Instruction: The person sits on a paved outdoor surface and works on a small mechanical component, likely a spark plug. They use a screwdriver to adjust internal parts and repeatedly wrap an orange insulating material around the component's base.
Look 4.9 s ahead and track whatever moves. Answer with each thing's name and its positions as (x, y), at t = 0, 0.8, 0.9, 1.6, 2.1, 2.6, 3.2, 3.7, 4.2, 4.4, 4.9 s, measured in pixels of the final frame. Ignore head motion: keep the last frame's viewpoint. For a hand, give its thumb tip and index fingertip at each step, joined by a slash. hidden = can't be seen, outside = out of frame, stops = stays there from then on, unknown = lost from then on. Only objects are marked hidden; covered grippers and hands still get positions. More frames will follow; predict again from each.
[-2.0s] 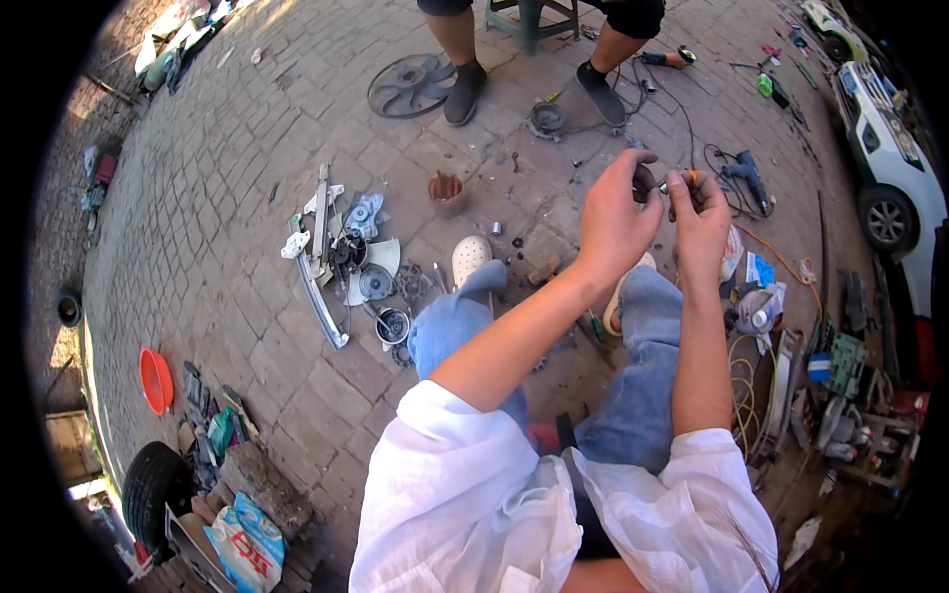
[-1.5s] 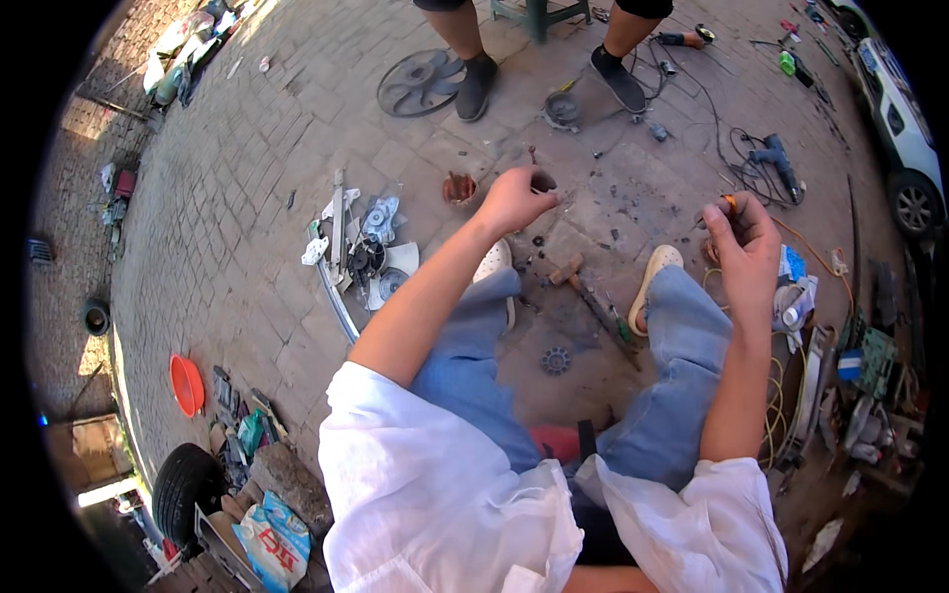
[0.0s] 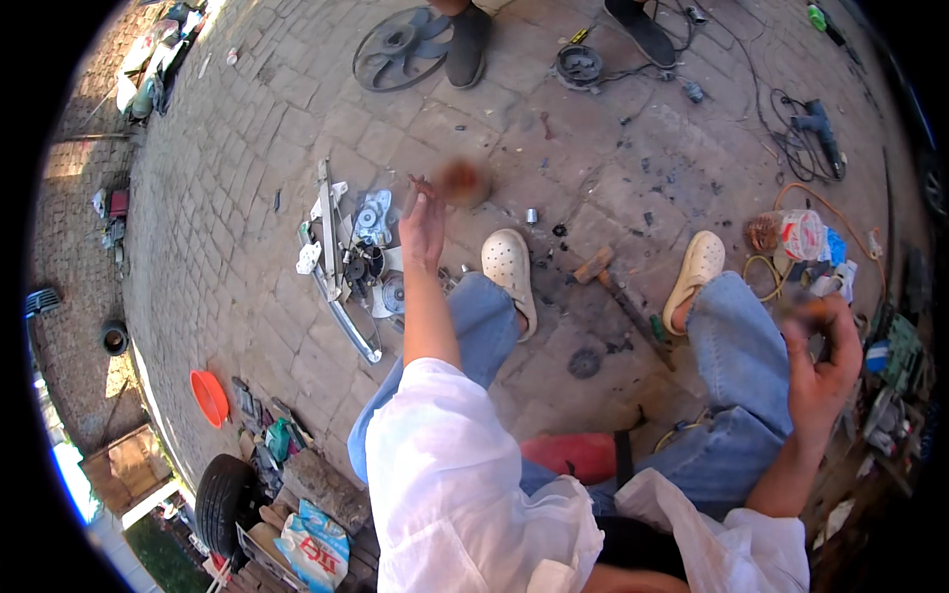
small metal motor rotor: hidden (788, 317) (786, 317) hidden hidden (770, 259) (804, 305) (815, 333) (807, 316) (806, 324) (796, 343)
coil of orange copper wire: hidden (820, 309) (822, 308) (688, 320) (760, 233) (818, 253) (841, 289) (851, 312) (841, 299) (851, 321) (846, 337)
left hand: (421, 194)/(421, 178) (437, 180)/(425, 169) (449, 178)/(436, 168) (455, 181)/(450, 172) (669, 257)/(671, 241) (745, 278)/(741, 244) (776, 323)/(804, 310) (764, 337)/(813, 337) (761, 335)/(810, 337) (779, 365)/(828, 368) (774, 356)/(794, 289)
right hand: (788, 322)/(808, 320) (795, 321)/(810, 321) (796, 322)/(812, 319) (678, 345)/(703, 327) (741, 262)/(748, 254) (806, 263)/(789, 257) (820, 306)/(811, 286) (840, 328)/(822, 312) (833, 297)/(811, 307) (833, 328)/(820, 316) (818, 362)/(822, 328)

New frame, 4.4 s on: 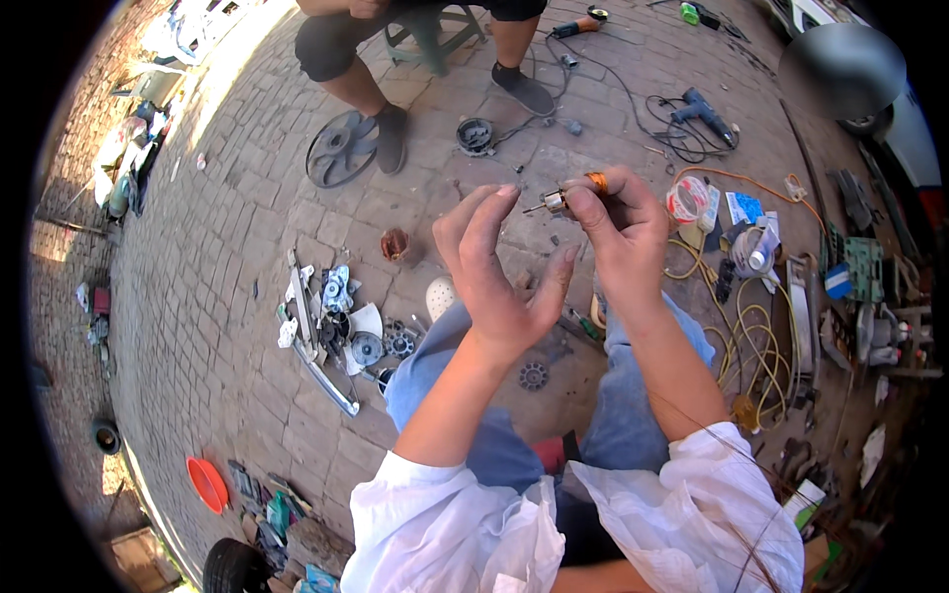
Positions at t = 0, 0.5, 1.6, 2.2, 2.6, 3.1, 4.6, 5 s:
small metal motor rotor: (555, 200) (537, 207) (536, 215) (529, 217) (531, 219) (520, 218) (422, 210) (426, 200)
green-handled screwdriver: (586, 325) (586, 325) (586, 325) (586, 325) (586, 325) (586, 325) hidden (549, 222)
coil of orange copper wire: (598, 182) (583, 189) (583, 199) (574, 197) (575, 195) (563, 196) hidden hidden
left hand: (550, 232)/(504, 186) (533, 224)/(501, 177) (533, 236)/(501, 183) (530, 236)/(496, 187) (536, 237)/(500, 184) (522, 237)/(496, 187) (414, 222)/(411, 203) (427, 209)/(409, 183)
right hand: (573, 190)/(574, 194) (564, 211)/(560, 194) (557, 220)/(562, 205) (550, 220)/(554, 202) (556, 219)/(557, 202) (547, 216)/(545, 196) (587, 327)/(596, 328) (552, 231)/(563, 224)

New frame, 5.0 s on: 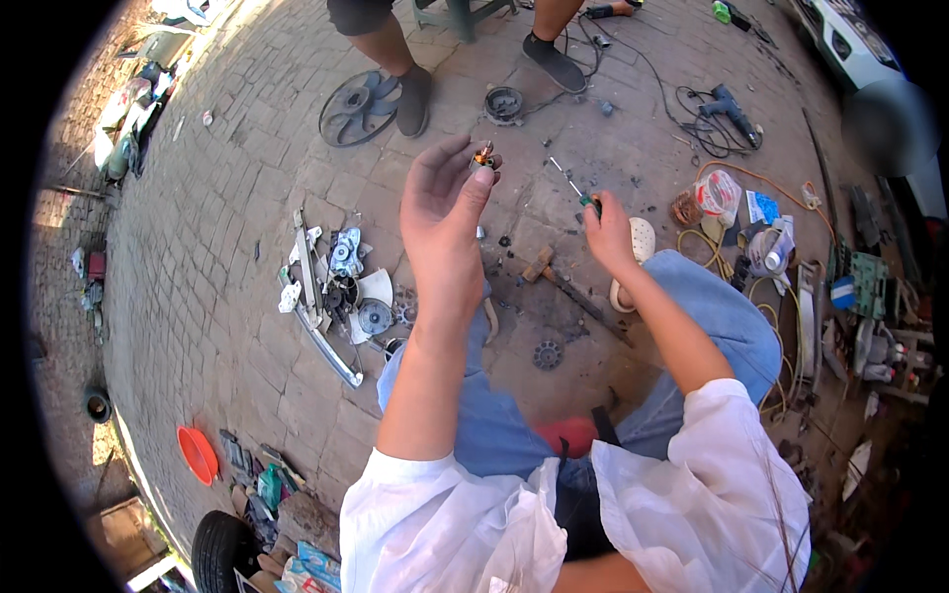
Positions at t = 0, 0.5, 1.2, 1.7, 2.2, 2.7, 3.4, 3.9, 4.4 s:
small metal motor rotor: (485, 159) (519, 153) (528, 156) (527, 157) (574, 150) (642, 157) (595, 168) (611, 178) (621, 169)
green-handled screwdriver: (586, 199) (615, 205) (618, 209) (614, 211) (632, 191) (665, 174) (575, 347) stops
coil of orange copper wire: hidden (628, 197) (627, 200) (628, 199) (654, 180) (651, 175) (649, 170) (643, 163) (657, 156)
left hand: (489, 168)/(465, 139) (521, 167)/(496, 135) (532, 168)/(507, 135) (531, 166)/(511, 141) (576, 160)/(558, 139) (645, 170)/(633, 130) (593, 185)/(583, 135) (596, 186)/(598, 148) (606, 195)/(597, 167)
right hand: (586, 209)/(596, 202) (612, 215)/(629, 212) (614, 215)/(626, 211) (604, 217)/(622, 212) (616, 195)/(651, 188) (684, 156)/(657, 177) (631, 190)/(631, 181) (625, 174)/(627, 179) (637, 155)/(640, 163)

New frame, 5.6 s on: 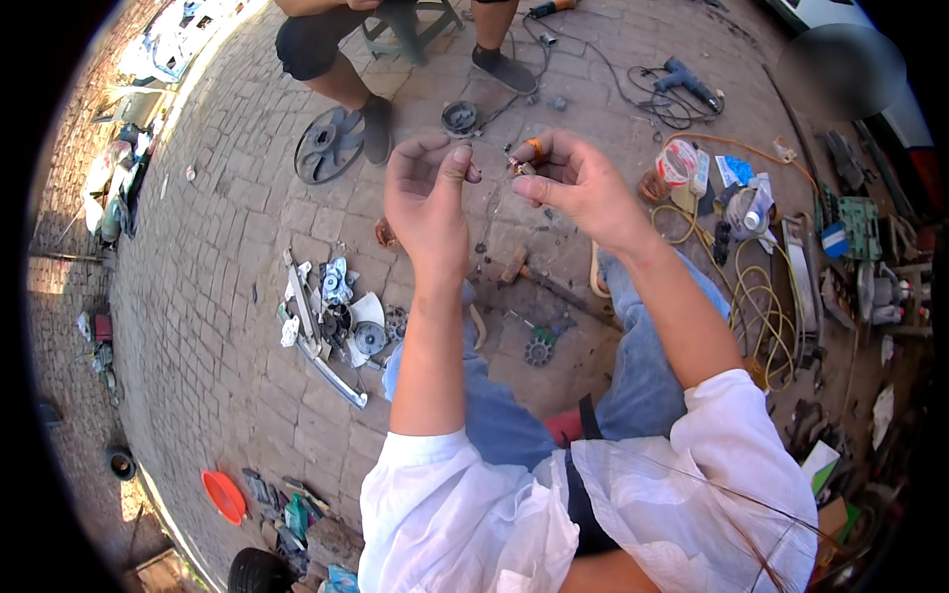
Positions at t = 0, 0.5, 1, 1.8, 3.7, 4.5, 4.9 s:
small metal motor rotor: (520, 169) (554, 133) (538, 160) (505, 217) hidden hidden hidden
coil of orange copper wire: (535, 147) (543, 146) (550, 145) (550, 150) (532, 200) (532, 160) (550, 147)
left hand: (463, 149)/(447, 141) (449, 143)/(434, 126) (486, 150)/(505, 140) (482, 162)/(493, 142) (497, 186)/(504, 181) (510, 190)/(516, 188) (527, 197)/(531, 194)
right hand: (518, 182)/(521, 162) (567, 128)/(548, 127) (537, 150)/(533, 149) (556, 135)/(531, 147) (527, 186)/(513, 202) (540, 161)/(517, 169) (556, 132)/(535, 134)

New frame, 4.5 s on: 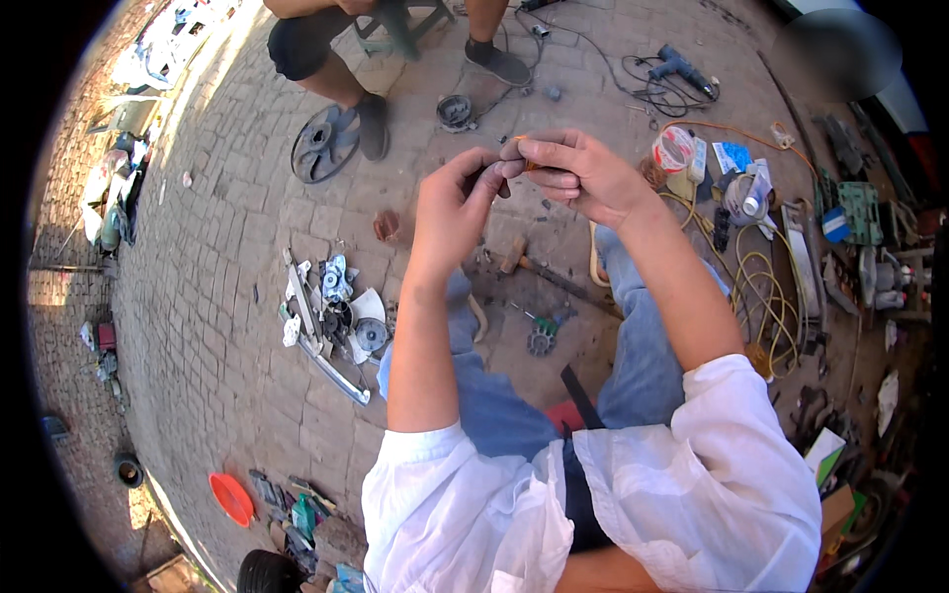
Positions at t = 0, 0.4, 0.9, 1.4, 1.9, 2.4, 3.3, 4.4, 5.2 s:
coil of orange copper wire: (522, 145) (540, 132) (535, 136) (531, 140) (514, 138) (516, 160) (535, 144) (512, 138) (555, 97)
left hand: (503, 177)/(509, 175) (519, 183)/(523, 181) (499, 153)/(492, 143) (523, 155)/(529, 155) (506, 161)/(509, 174) (499, 160)/(501, 156) (514, 158)/(511, 149) (503, 150)/(503, 123) (531, 157)/(535, 149)
right hand: (530, 146)/(508, 155) (546, 117)/(526, 121) (550, 120)/(529, 127) (535, 130)/(517, 135) (516, 154)/(512, 145) (519, 166)/(507, 173) (546, 119)/(525, 129) (528, 136)/(509, 142) (554, 101)/(535, 106)

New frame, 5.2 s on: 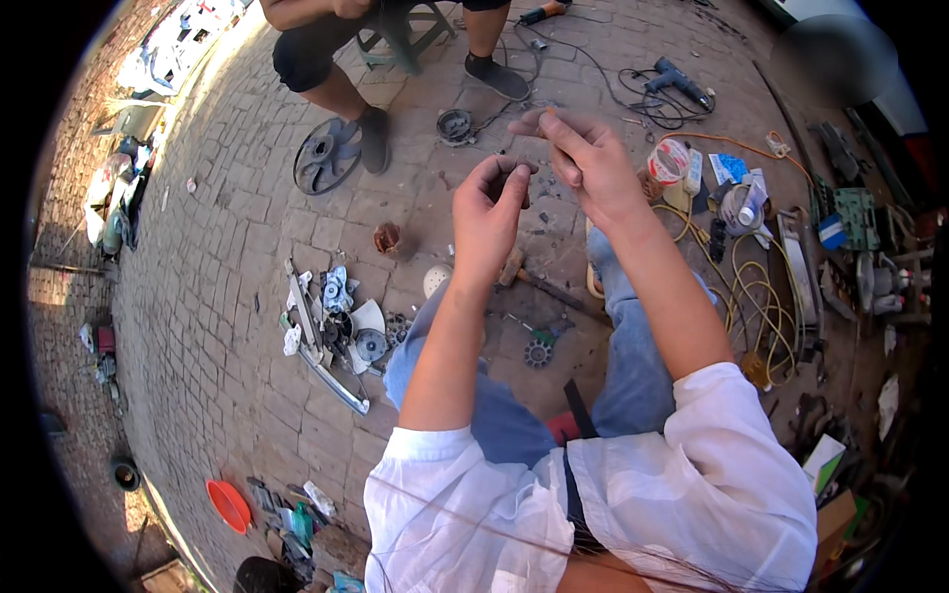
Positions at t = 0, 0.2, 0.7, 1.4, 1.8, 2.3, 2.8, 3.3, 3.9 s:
coil of orange copper wire: (550, 114) (553, 112) (503, 193) (528, 160) (517, 132) (506, 168) (515, 176) (515, 116) (524, 124)
left hand: (527, 172)/(531, 164) (547, 193)/(553, 188) (476, 176)/(481, 185) (488, 163)/(505, 172) (498, 166)/(514, 178) (492, 167)/(504, 183) (478, 158)/(490, 170) (504, 166)/(514, 180) (497, 167)/(505, 185)
right hand: (549, 118)/(530, 123) (550, 120)/(532, 124) (508, 204)/(502, 214) (529, 161)/(531, 174) (533, 130)/(525, 120) (534, 142)/(503, 169) (539, 140)/(503, 163) (548, 122)/(507, 144) (569, 109)/(504, 134)

